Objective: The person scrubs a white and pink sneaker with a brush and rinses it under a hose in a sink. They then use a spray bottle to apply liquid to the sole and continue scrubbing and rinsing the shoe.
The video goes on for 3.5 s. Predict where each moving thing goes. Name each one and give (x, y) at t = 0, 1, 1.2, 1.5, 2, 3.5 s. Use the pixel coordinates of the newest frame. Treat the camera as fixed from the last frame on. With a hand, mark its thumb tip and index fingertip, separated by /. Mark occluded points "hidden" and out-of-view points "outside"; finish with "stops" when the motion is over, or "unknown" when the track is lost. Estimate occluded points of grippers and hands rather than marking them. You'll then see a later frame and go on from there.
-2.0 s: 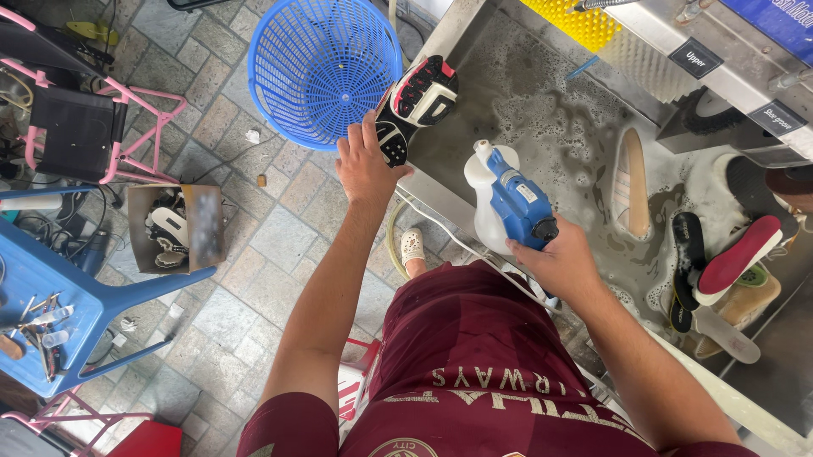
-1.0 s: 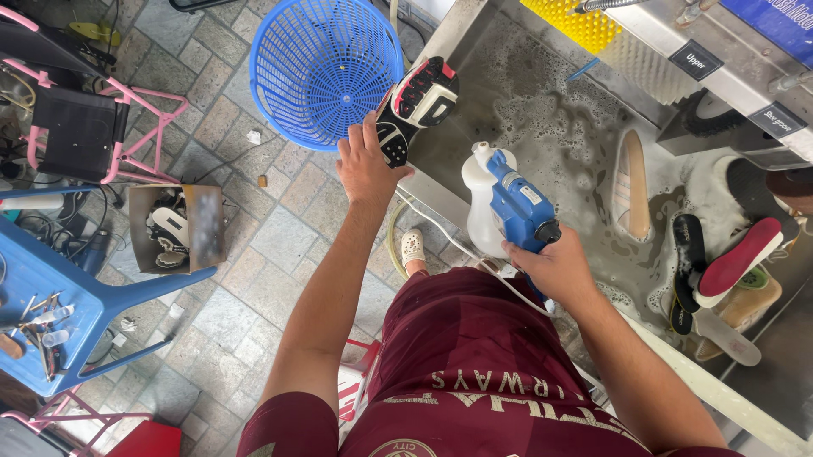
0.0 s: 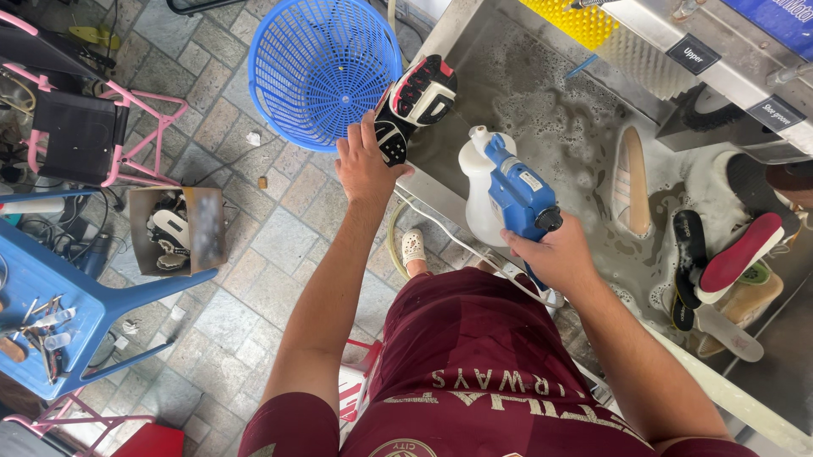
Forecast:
blue spray gun with white bottle: (509, 190) (487, 202) (484, 202) (495, 206) (527, 212) (522, 214)
left hand: (412, 177)/(368, 112) (412, 175)/(368, 113) (412, 175)/(367, 113) (406, 173)/(370, 114) (392, 161)/(390, 129) (391, 164)/(390, 131)
right hand: (507, 235)/(512, 233) (491, 247)/(497, 228) (489, 247)/(494, 225) (501, 251)/(506, 226) (529, 262)/(531, 238) (525, 262)/(524, 248)

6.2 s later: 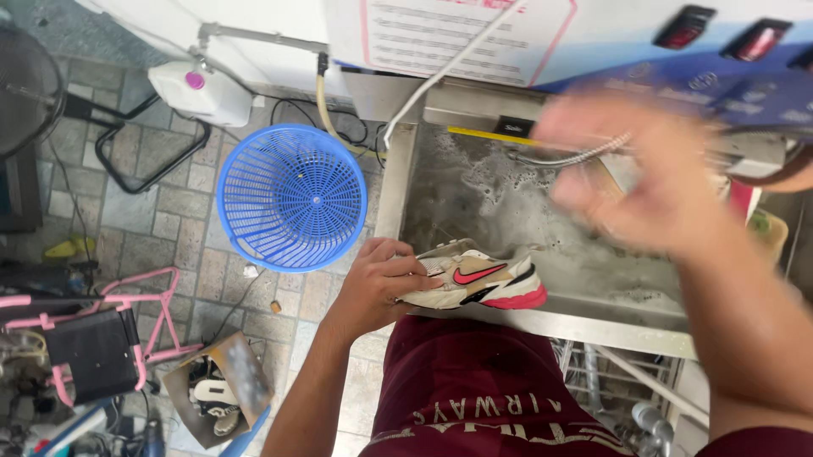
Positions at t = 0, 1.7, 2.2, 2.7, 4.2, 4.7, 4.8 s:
white and pink sneaker: (467, 279) (738, 251) (728, 249) (746, 235) (714, 212) (698, 201) (701, 198)
left hand: (420, 301)/(439, 281) outside (778, 181)/(744, 164) (724, 169)/(757, 193) (692, 138)/(713, 144) (678, 123)/(689, 129) (677, 123)/(691, 129)
right hand: (544, 241)/(533, 189) (765, 306)/(767, 302) (751, 306)/(745, 296) (781, 288)/(766, 278) (689, 214)/(682, 204) (682, 194)/(676, 184) (682, 197)/(676, 188)

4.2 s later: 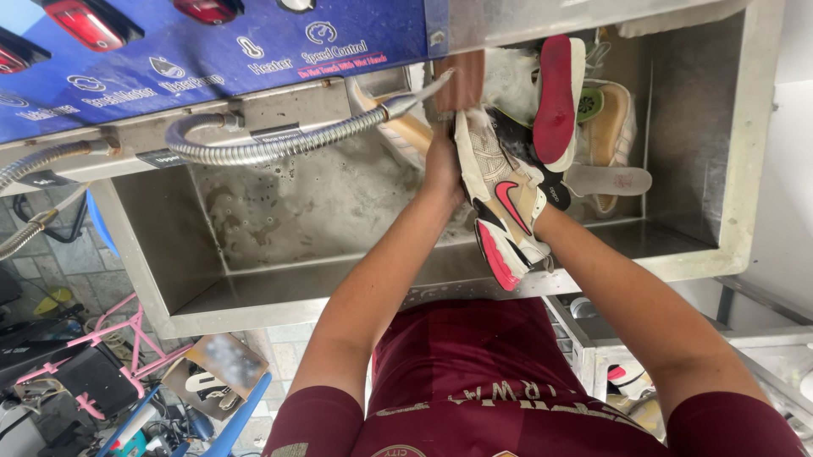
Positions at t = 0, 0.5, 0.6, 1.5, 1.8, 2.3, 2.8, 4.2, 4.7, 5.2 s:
white and pink sneaker: (499, 197) (488, 181) (491, 178) (488, 177) (499, 155) (495, 138) (494, 146) (488, 120) (549, 147) (564, 207)
left hand: (445, 115)/(476, 113) (437, 91)/(463, 88) (438, 91)/(465, 88) (440, 93)/(464, 93) (443, 65)/(477, 74) (452, 55)/(478, 65) (451, 63)/(472, 65) (458, 41)/(476, 40) (535, 75)/(573, 70) (562, 197)/(549, 109)
right hand: (480, 200)/(472, 189) (470, 177)/(463, 166) (469, 182)/(462, 171) (466, 177)/(461, 165) (481, 147)/(477, 132) (478, 133)/(476, 118) (475, 140)/(475, 124) (485, 81)/(487, 65) (546, 159)/(541, 155) (545, 226)/(538, 219)

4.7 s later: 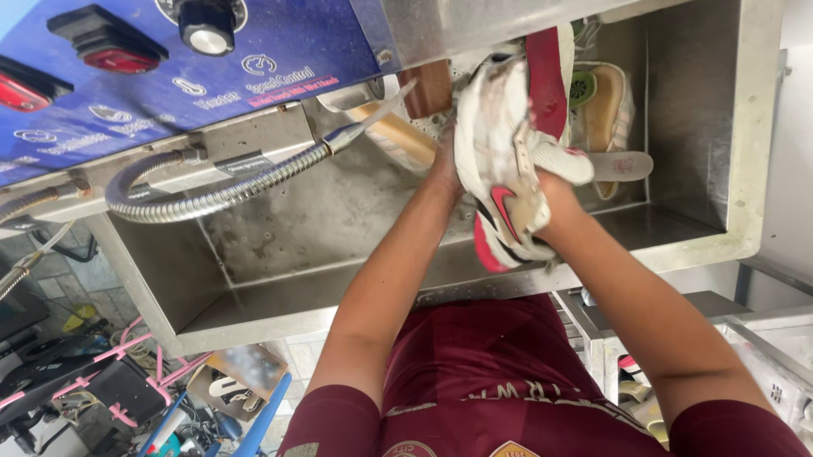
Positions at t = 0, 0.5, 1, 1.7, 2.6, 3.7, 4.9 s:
white and pink sneaker: (504, 163) (515, 229) (496, 238) (479, 184) (431, 231) (421, 192) (421, 170)
left hand: (482, 91)/(523, 81) (496, 228)/(480, 136) (463, 249)/(457, 163) (448, 145)/(451, 121) (383, 212)/(414, 163) (433, 171)/(437, 157) (437, 153)/(435, 146)
right hand: (500, 176)/(495, 173) (506, 244)/(499, 237) (488, 262)/(481, 251) (474, 182)/(467, 167) (480, 277)/(448, 230) (420, 249)/(443, 172) (432, 204)/(427, 149)

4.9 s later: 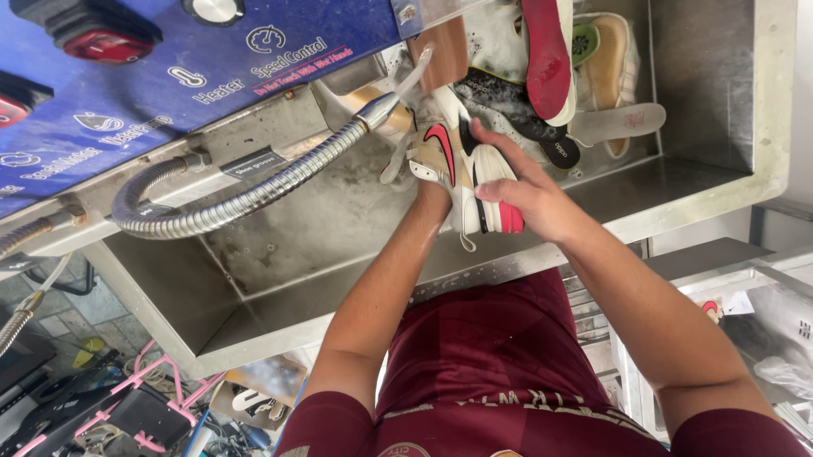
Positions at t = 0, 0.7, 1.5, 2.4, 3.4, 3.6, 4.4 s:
white and pink sneaker: (457, 159) (469, 185) (483, 173) (453, 120) (501, 176) (470, 147) (525, 212)
left hand: (465, 141)/(462, 134) (478, 174)/(468, 156) (436, 97)/(435, 91) (397, 53)/(423, 53) (440, 89)/(470, 87) (423, 54)/(449, 54) (478, 151)/(469, 118)
right hand: (486, 191)/(474, 134) (504, 243)/(495, 178) (526, 228)/(504, 156) (482, 102)/(462, 74) (556, 225)/(524, 159) (515, 169)/(494, 118) (603, 279)/(564, 200)

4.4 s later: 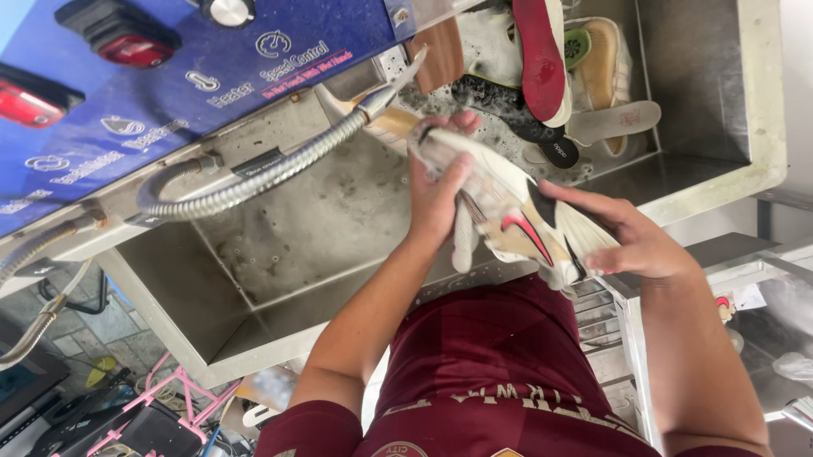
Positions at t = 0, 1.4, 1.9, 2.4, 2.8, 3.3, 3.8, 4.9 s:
white and pink sneaker: (508, 207) (581, 238) (619, 159) (539, 171) (509, 164) (508, 170) (513, 186) (532, 130)
left hand: (456, 153)/(446, 123) (529, 257)/(512, 202) (642, 258)/(626, 221) (468, 136)/(482, 137) (472, 116)/(483, 109) (476, 138)/(480, 130) (498, 162)/(492, 134) (544, 171)/(488, 103)
right hand: (591, 267)/(547, 193) (594, 248)/(589, 197) (629, 169)/(591, 168) (553, 132)/(509, 138) (528, 121)/(485, 134) (527, 125)/(482, 135) (537, 142)/(478, 152) (535, 173)/(534, 140)

